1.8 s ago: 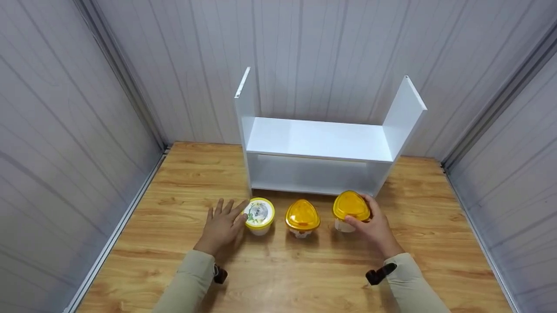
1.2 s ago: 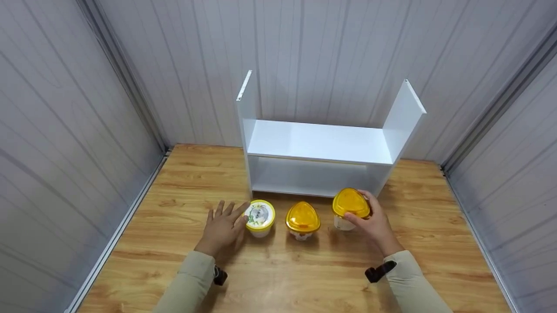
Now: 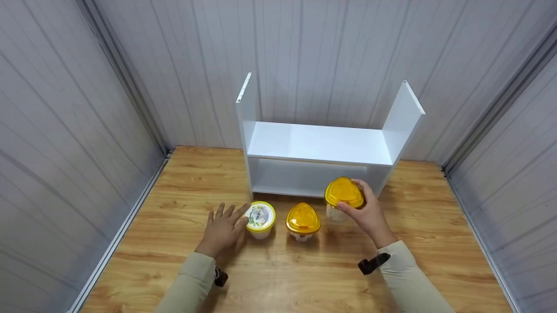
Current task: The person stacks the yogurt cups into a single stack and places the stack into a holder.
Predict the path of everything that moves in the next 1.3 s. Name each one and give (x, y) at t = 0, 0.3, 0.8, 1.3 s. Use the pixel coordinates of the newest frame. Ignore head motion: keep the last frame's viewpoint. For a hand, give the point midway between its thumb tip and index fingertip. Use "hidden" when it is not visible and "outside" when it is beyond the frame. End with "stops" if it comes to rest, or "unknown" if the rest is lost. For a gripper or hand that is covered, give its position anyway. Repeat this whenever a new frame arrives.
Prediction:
white yogurt cup with triangular yellow lid: (343, 199) (341, 197) (332, 194) (326, 192)
right hand: (341, 190) (340, 188) (331, 186) (325, 184)

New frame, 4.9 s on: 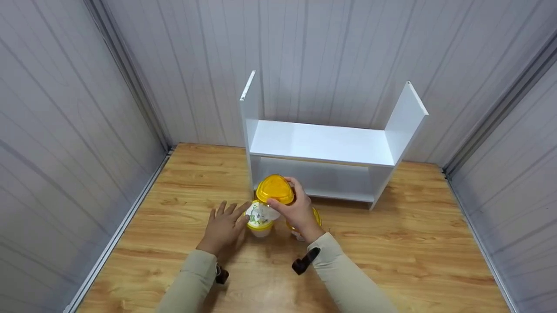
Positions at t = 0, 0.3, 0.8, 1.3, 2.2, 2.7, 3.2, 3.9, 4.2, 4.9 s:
white yogurt cup with triangular yellow lid: (274, 196) (270, 197) (266, 198) (263, 199) stops
right hand: (272, 187) (269, 187) (264, 188) (261, 189) (255, 191) (255, 192) (262, 189) (297, 188) (300, 195) (303, 206)

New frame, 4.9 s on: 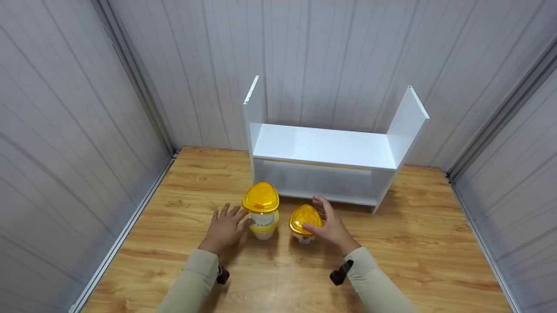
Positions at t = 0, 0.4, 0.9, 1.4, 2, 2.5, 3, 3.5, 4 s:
strawberry yogurt cup with triangular yellow lid: (305, 223) (305, 223) (305, 223) (306, 224) (306, 223) (306, 224) (305, 220) (305, 215) (305, 211)

